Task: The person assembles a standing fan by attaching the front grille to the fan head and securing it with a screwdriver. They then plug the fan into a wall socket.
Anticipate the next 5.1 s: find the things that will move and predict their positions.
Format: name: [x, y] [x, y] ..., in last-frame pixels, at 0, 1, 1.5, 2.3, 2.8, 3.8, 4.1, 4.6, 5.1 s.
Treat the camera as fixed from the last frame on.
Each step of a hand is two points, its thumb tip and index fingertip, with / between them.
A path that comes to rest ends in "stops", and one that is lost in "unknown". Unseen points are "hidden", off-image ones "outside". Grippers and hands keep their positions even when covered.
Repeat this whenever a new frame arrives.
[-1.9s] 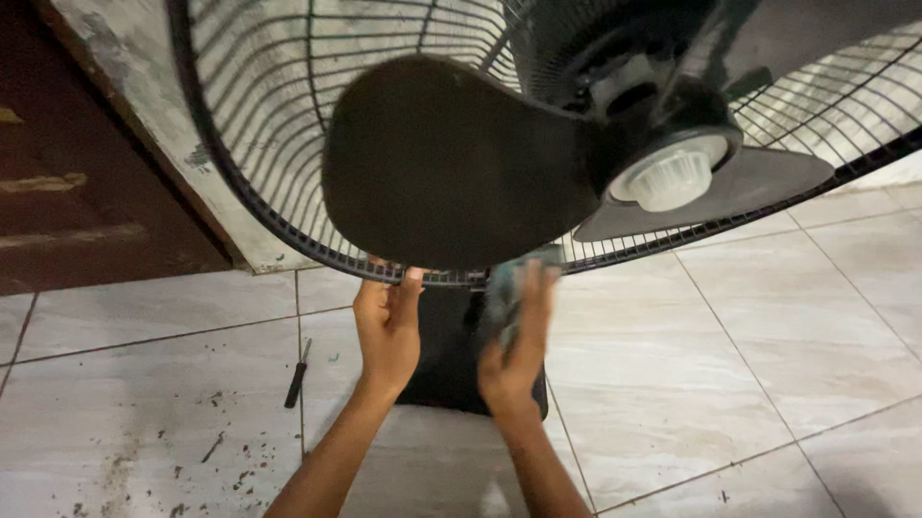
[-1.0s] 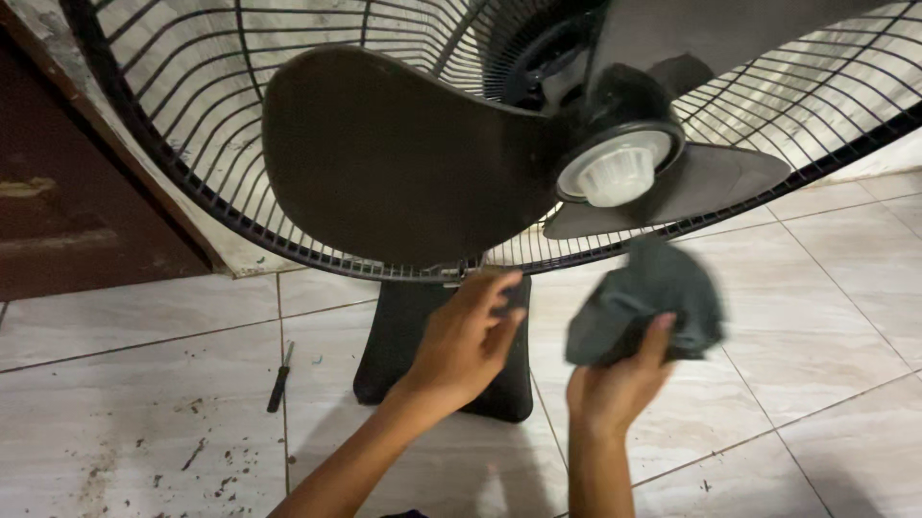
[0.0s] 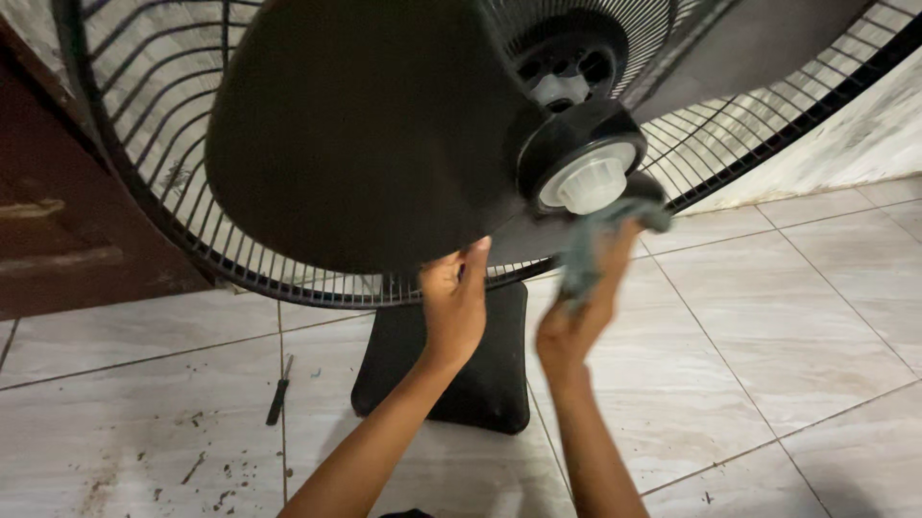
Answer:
grey-green cloth: [598, 245] [539, 411] outside stops
black standing fan: [583, 165] [603, 340] stops
left hand: [486, 240]/[493, 250] [414, 374]/[421, 369] [298, 452]/[303, 439] outside outside outside unknown
right hand: [577, 279]/[618, 243] [509, 382]/[512, 384] [333, 408]/[323, 408] outside outside outside outside outside unknown

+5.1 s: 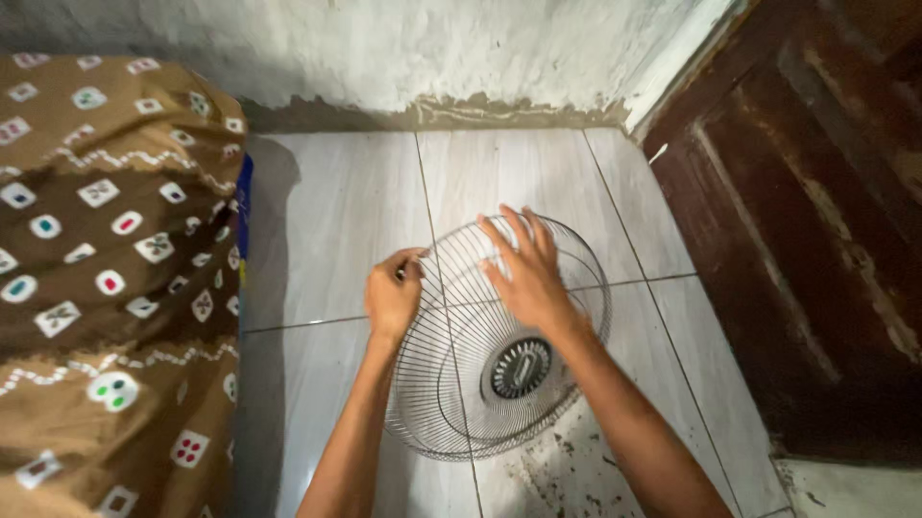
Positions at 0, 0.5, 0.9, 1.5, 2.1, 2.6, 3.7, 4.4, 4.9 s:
round wire front fan grille: [497, 340] [500, 370] [507, 353] [676, 402] outside outside hidden hidden hidden
left hand: [413, 260]/[422, 252] [399, 331]/[403, 321] [362, 371]/[375, 377] [526, 299]/[536, 302] [648, 376]/[666, 388] [663, 425]/[676, 435] outside unknown
right hand: [482, 265]/[482, 219] [554, 259]/[566, 265] [630, 289]/[624, 278] outside outside outside unknown

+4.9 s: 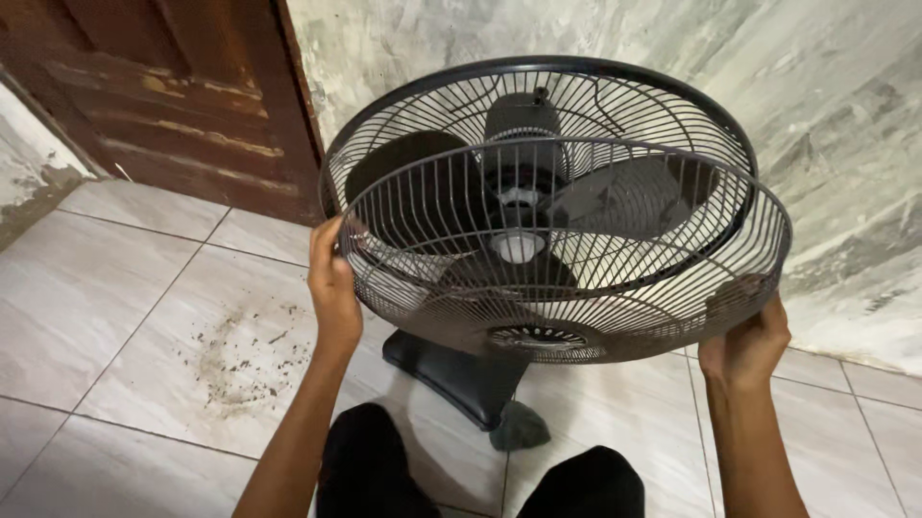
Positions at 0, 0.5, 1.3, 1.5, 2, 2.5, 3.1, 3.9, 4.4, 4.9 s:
round wire front fan grille: [559, 259] [552, 262] [550, 269] [546, 275] [543, 282] [537, 259] [526, 244] [527, 239] [533, 234] [537, 235]
black standing fan: [519, 227] [519, 227] [519, 227] [519, 227] [519, 227] [519, 227] [519, 227] [526, 255] stops
left hand: [343, 256]/[346, 219] [354, 313]/[309, 220] [337, 309]/[303, 222] [341, 311]/[305, 221] [341, 311]/[308, 223] [347, 301]/[313, 222] [316, 273]/[312, 215] [318, 271]/[319, 212] [324, 259]/[317, 207] [316, 250]/[324, 204]
right hand: [768, 288]/[743, 266] [769, 294]/[742, 292] [795, 299]/[778, 279] [790, 298]/[769, 286] [786, 298]/[761, 287] [769, 285]/[764, 263] [783, 263]/[762, 219] [781, 254]/[759, 223] [784, 262]/[759, 225] [787, 265]/[760, 228]

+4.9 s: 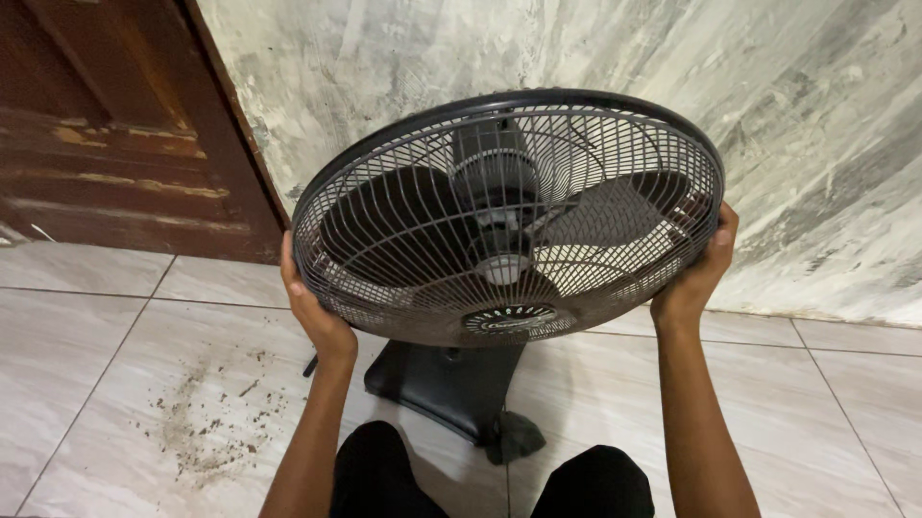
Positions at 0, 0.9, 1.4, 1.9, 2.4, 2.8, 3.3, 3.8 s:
round wire front fan grille: [507, 233] [510, 243] [511, 240] [511, 242] [507, 247] [512, 247] [510, 247] [505, 259]
left hand: [291, 279]/[290, 232] [354, 316]/[293, 244] [282, 279]/[304, 238] [292, 268]/[315, 238] [286, 274]/[302, 249] [350, 320]/[300, 245] [372, 338]/[292, 248] [381, 313]/[295, 254]

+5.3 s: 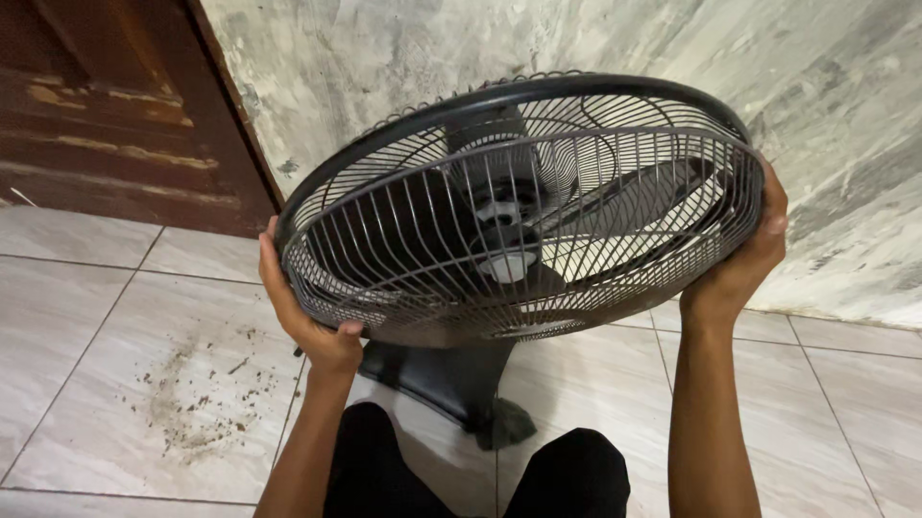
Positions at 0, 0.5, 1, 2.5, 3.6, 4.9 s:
left hand: [358, 329]/[261, 234] [345, 346]/[248, 248] [346, 343]/[263, 248] [347, 332]/[263, 254] [300, 287]/[278, 213] [357, 290]/[270, 204]
right hand: [783, 220]/[747, 155] [783, 232]/[750, 163] [768, 225]/[735, 166] [752, 222]/[750, 174] [787, 222]/[761, 165] [751, 228]/[770, 152]

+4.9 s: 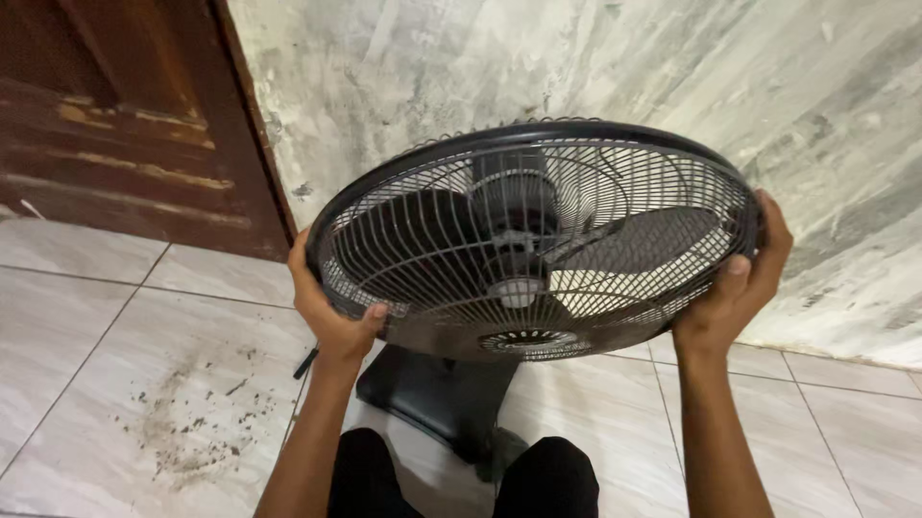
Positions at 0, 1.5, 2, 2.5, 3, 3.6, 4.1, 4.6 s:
round wire front fan grille: [533, 253] [530, 259] [530, 257] [523, 251] [512, 254] [529, 261] stops
left hand: [388, 304]/[310, 225] [389, 311]/[323, 235] [406, 306]/[314, 234] [400, 302]/[313, 238] [394, 308]/[311, 247] [392, 309]/[312, 242] [313, 281]/[320, 227] [293, 246]/[322, 236]
right hand: [744, 257]/[759, 193] [732, 273]/[744, 243] [727, 271]/[736, 241] [642, 339]/[642, 305] [525, 345]/[511, 329] [514, 329]/[498, 307] stops

